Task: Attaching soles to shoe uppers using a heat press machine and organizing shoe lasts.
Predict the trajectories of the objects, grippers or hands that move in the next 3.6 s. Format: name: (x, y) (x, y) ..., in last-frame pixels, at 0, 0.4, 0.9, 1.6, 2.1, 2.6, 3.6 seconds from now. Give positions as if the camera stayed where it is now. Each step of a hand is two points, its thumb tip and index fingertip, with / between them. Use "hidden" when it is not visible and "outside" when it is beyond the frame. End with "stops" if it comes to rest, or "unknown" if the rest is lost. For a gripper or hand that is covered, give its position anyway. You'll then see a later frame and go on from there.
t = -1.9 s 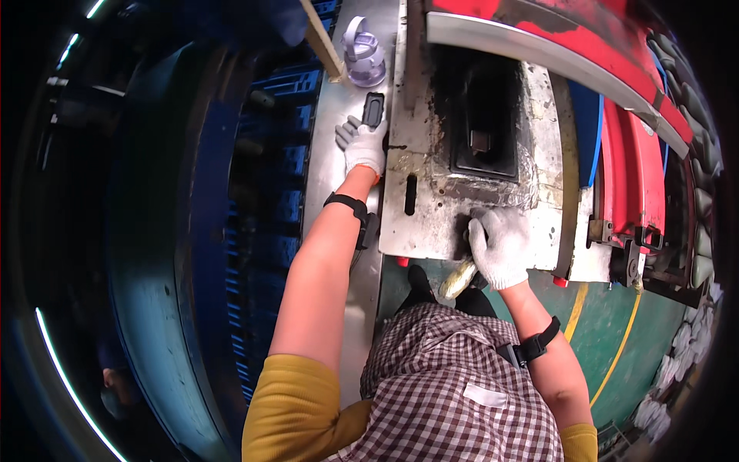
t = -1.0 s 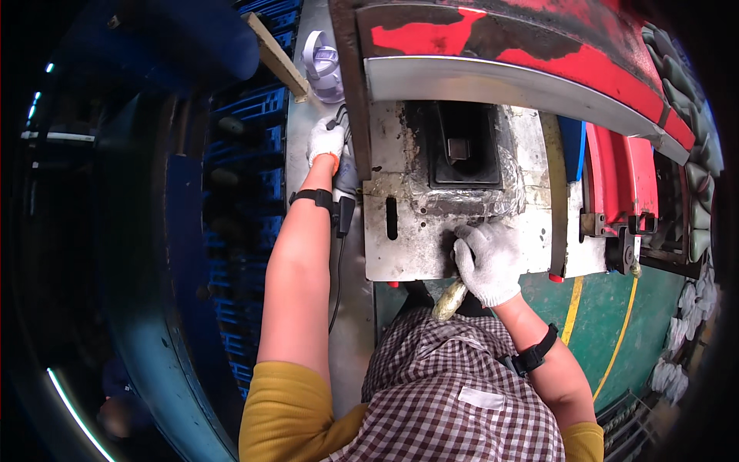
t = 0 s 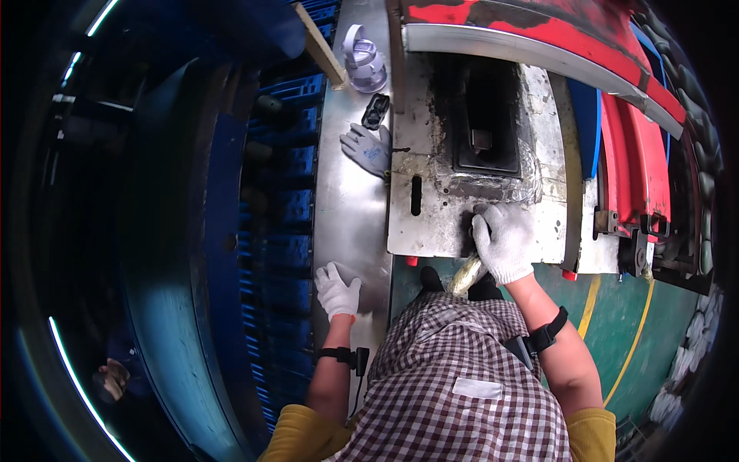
left hand: (353, 281)/(327, 264) (356, 281)/(323, 243) (327, 277)/(295, 241) (375, 253)/(347, 211) (371, 242)/(345, 203) (377, 224)/(354, 198) (244, 292)/(252, 280)
right hand: (479, 218)/(480, 214) (477, 205)/(480, 203) (434, 189)/(439, 191) (503, 183)/(508, 185) (505, 178)/(509, 180) (518, 171)/(522, 172) (492, 139)/(495, 129)

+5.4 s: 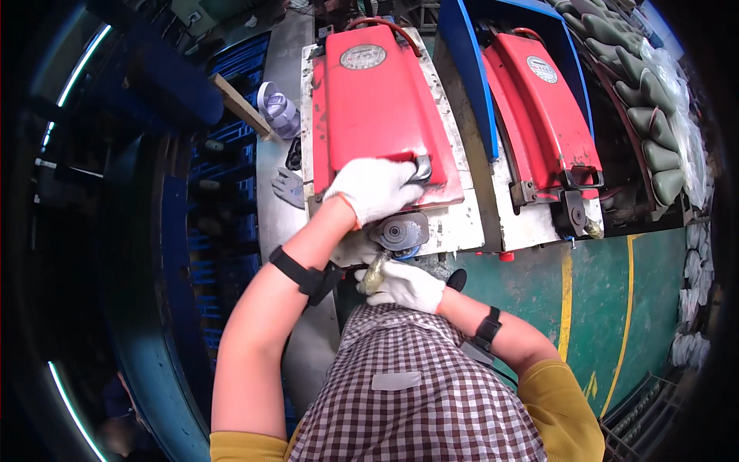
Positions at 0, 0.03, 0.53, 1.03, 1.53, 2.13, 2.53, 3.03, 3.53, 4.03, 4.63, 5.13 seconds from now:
red press lid: (375, 110) (374, 112) (289, 124) (272, 139) stops
red press lid: (545, 113) (545, 113) (545, 113) (545, 113) (501, 81) (476, 16) stops
press latch with taped lever: (373, 275) (371, 276) (354, 249) hidden hidden hidden hidden hidden hidden hidden hidden (334, 248)
press latch with taped lever: (593, 229) (593, 229) (593, 229) (509, 220) (490, 238) stops
black shoe on green last: hidden hidden hidden hidden hidden (482, 122) (390, 172) (270, 273) (333, 267) (352, 270) (338, 278) (205, 286)
left hand: (417, 191)/(401, 181) (414, 195)/(397, 187) (328, 200)/(308, 198) (416, 195)/(417, 172) (478, 158)/(496, 142) (443, 64)/(411, 29) (314, 155)/(347, 151) (210, 261)/(245, 208) (329, 281)/(276, 208) (342, 278)/(292, 216) (318, 268)/(271, 224) (231, 300)/(246, 272)
right hand: (383, 265)/(363, 262) (377, 260)/(357, 260) (370, 241)/(355, 247) (500, 213)/(502, 217) (471, 183)/(476, 168) (505, 134)/(471, 137) (445, 199)/(406, 190) (367, 263)/(334, 240) (401, 246)/(369, 249) (405, 247)/(379, 258) (404, 254)/(380, 265) (274, 266)/(270, 271)

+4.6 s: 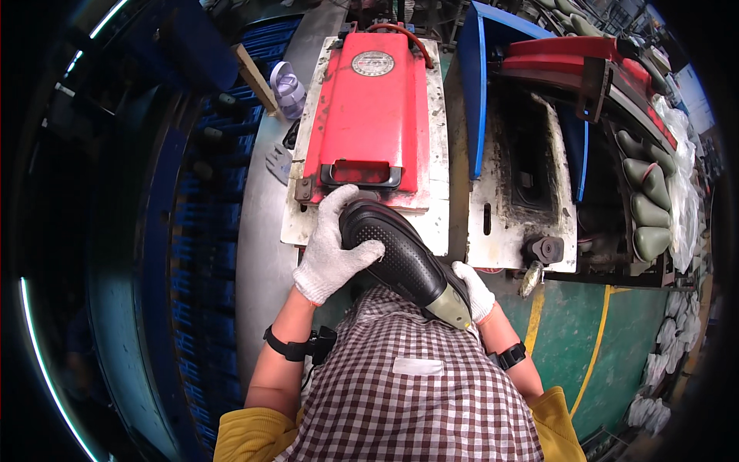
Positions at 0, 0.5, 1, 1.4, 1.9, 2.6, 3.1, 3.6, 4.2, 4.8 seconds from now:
black shoe on green last: (402, 260) (277, 222) (220, 263) (194, 228) (190, 229) (190, 229) (190, 229) (190, 229) (190, 229) hidden
left hand: (381, 246)/(353, 191) (284, 245)/(306, 226) (220, 261)/(220, 262) (203, 230)/(183, 234) (242, 255)/(225, 245) (286, 299)/(260, 271) (292, 252)/(277, 228) (275, 271)/(272, 270) (180, 331)/(192, 325) (203, 339)/(214, 322)
right hand: (452, 265)/(426, 267) (338, 230)/(328, 234) (373, 250)/(358, 235) (379, 248)/(366, 234) (385, 238)/(378, 224) (396, 221)/(403, 222) (391, 217)/(402, 218) (390, 218)/(400, 219) (415, 218)/(428, 213) (403, 224)/(413, 224)

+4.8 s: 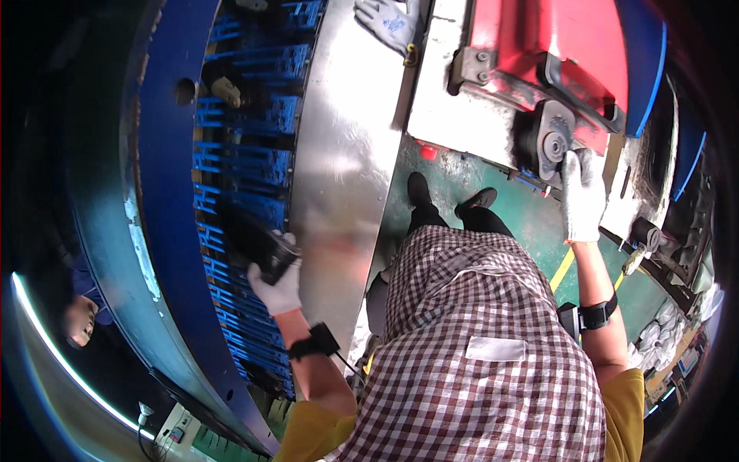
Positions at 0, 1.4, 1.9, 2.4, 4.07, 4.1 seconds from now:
red press lid: hidden hidden hidden (656, 103) (683, 118) (683, 118)
press latch with taped lever: (576, 175) (576, 175) (576, 175) hidden (490, 155) (490, 152)
press latch with taped lever: (633, 262) (633, 262) (633, 262) (627, 267) (654, 268) (654, 268)
black shoe on green last: (256, 243) (661, 109) (659, 125) hidden hidden hidden
right hand: (569, 157)/(572, 158) (643, 118)/(659, 105) (663, 131)/(671, 125) (612, 256)/(600, 250) (469, 161)/(471, 139) (467, 156)/(469, 135)

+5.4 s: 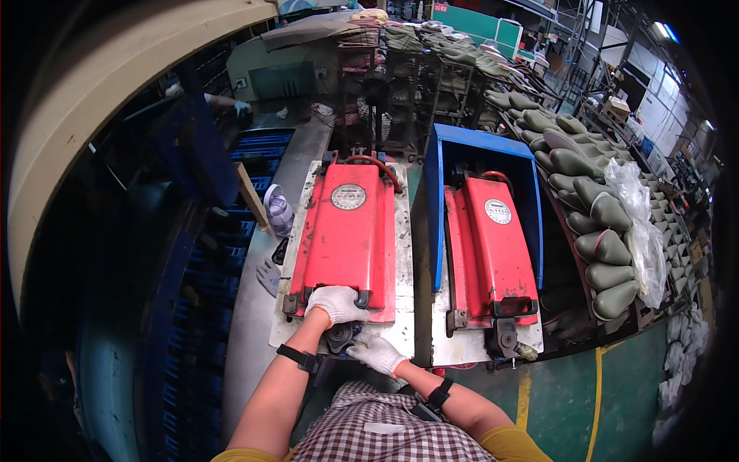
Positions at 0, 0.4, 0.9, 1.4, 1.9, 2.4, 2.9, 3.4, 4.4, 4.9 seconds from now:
press latch with taped lever: (361, 345) (362, 346) (361, 345) (363, 345) (360, 346) (360, 345) (356, 346) (355, 346) (355, 346) (323, 365)
left hand: (369, 318)/(351, 307) (367, 318)/(352, 306) (367, 317)/(351, 306) (370, 317)/(351, 308) (367, 316)/(349, 307) (366, 320)/(344, 310) stops
right hand: (349, 349)/(355, 345) (349, 351)/(354, 349) (348, 349)/(356, 350) (349, 349)/(356, 348) (347, 350)/(354, 347) (342, 351)/(348, 346) (340, 352)/(344, 348) (341, 352)/(346, 348) (341, 349)/(345, 355) (316, 378)/(318, 391)

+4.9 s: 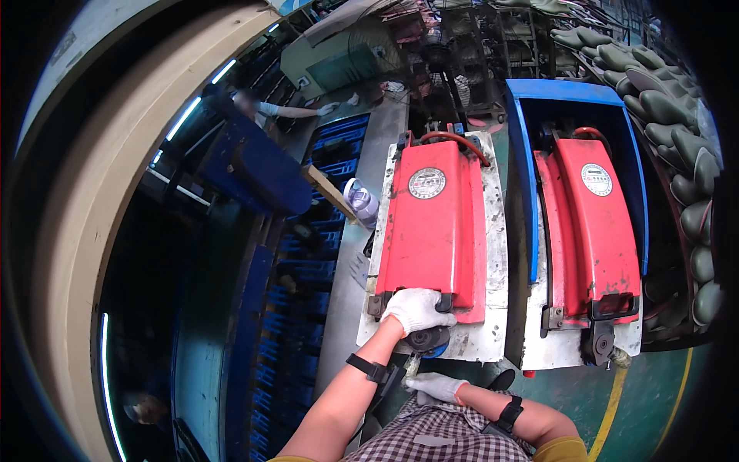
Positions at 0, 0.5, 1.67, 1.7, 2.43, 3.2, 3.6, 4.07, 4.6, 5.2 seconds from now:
red press lid: (430, 229) (431, 234) (426, 147) stops
black shoe on green last: hidden hidden (407, 267) (407, 273) (313, 344) (281, 319) (281, 319) (281, 319) hidden hidden
black shoe on green last: hidden hidden hidden hidden hidden hidden (277, 408) (291, 397) (399, 290) (441, 242)
left hand: (454, 321)/(430, 310) (454, 315)/(434, 305) (339, 325)/(339, 307) (339, 327)/(340, 310) (315, 335)/(318, 335) (292, 369)/(270, 373) (270, 401)/(276, 404) (288, 406)/(295, 400) (367, 324)/(352, 293) (305, 250)/(270, 214)
right hand: (405, 380)/(407, 391) (402, 382)/(407, 385) (440, 261)/(442, 246) (445, 264)/(437, 255) (416, 340)/(412, 323) (415, 337)/(414, 324) (415, 337)/(420, 323) (412, 338)/(410, 325) (401, 301)/(412, 271) (428, 262)/(440, 237)

